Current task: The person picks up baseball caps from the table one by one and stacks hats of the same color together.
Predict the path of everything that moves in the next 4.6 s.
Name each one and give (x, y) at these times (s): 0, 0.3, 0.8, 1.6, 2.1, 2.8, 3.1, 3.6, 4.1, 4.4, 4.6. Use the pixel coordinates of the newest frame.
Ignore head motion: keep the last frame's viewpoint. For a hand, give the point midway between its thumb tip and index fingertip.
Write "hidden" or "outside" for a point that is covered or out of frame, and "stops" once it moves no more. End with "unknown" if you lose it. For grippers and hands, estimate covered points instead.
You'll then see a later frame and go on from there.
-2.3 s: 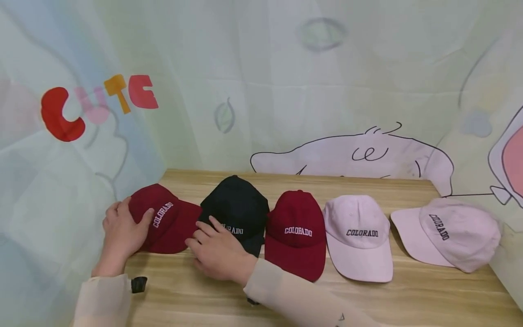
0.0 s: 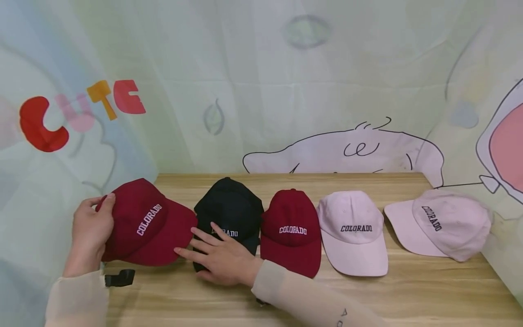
burgundy baseball cap: (147, 223) (146, 224) (159, 216) (226, 205) (260, 206) (288, 231) (291, 236) stops
left hand: (99, 196) (100, 193) (118, 182) (191, 167) (233, 165) (280, 185) (286, 190) (283, 190) (275, 194) (277, 198) (277, 199)
right hand: (178, 261) (179, 264) (195, 259) (248, 258) (279, 253) (302, 207) (300, 207) (295, 208) (298, 203) stops

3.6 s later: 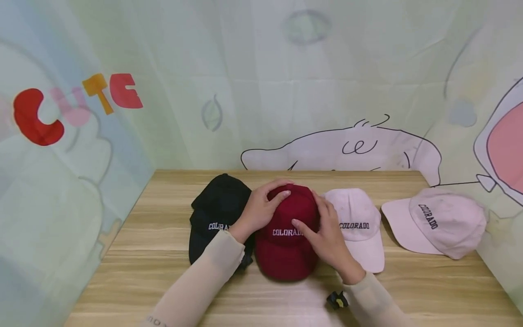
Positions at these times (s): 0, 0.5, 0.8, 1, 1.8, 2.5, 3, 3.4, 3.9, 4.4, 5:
left hand: (281, 187) (273, 191) (275, 195) (275, 196) (275, 197) (318, 203) (367, 218) (385, 222) (388, 223) (391, 221) (394, 224)
right hand: (293, 205) (296, 200) (293, 200) (292, 200) (293, 203) (327, 207) (385, 208) (413, 212) (431, 210) (435, 201) (440, 196)

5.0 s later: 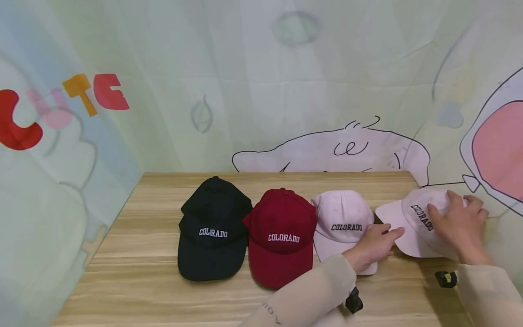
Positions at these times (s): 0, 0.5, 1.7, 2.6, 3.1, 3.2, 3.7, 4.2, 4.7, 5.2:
pale pink baseball cap: (428, 222) (427, 220) (400, 215) (361, 229) (350, 230) (349, 230) (351, 229) (351, 230) stops
left hand: (385, 225) (377, 227) (346, 226) (334, 257) (325, 266) (324, 268) (333, 213) (330, 201) (330, 200) (324, 200)
right hand: (429, 196) (431, 189) (403, 177) (359, 194) (345, 201) (345, 201) (346, 197) (353, 191) (354, 196) (356, 199)

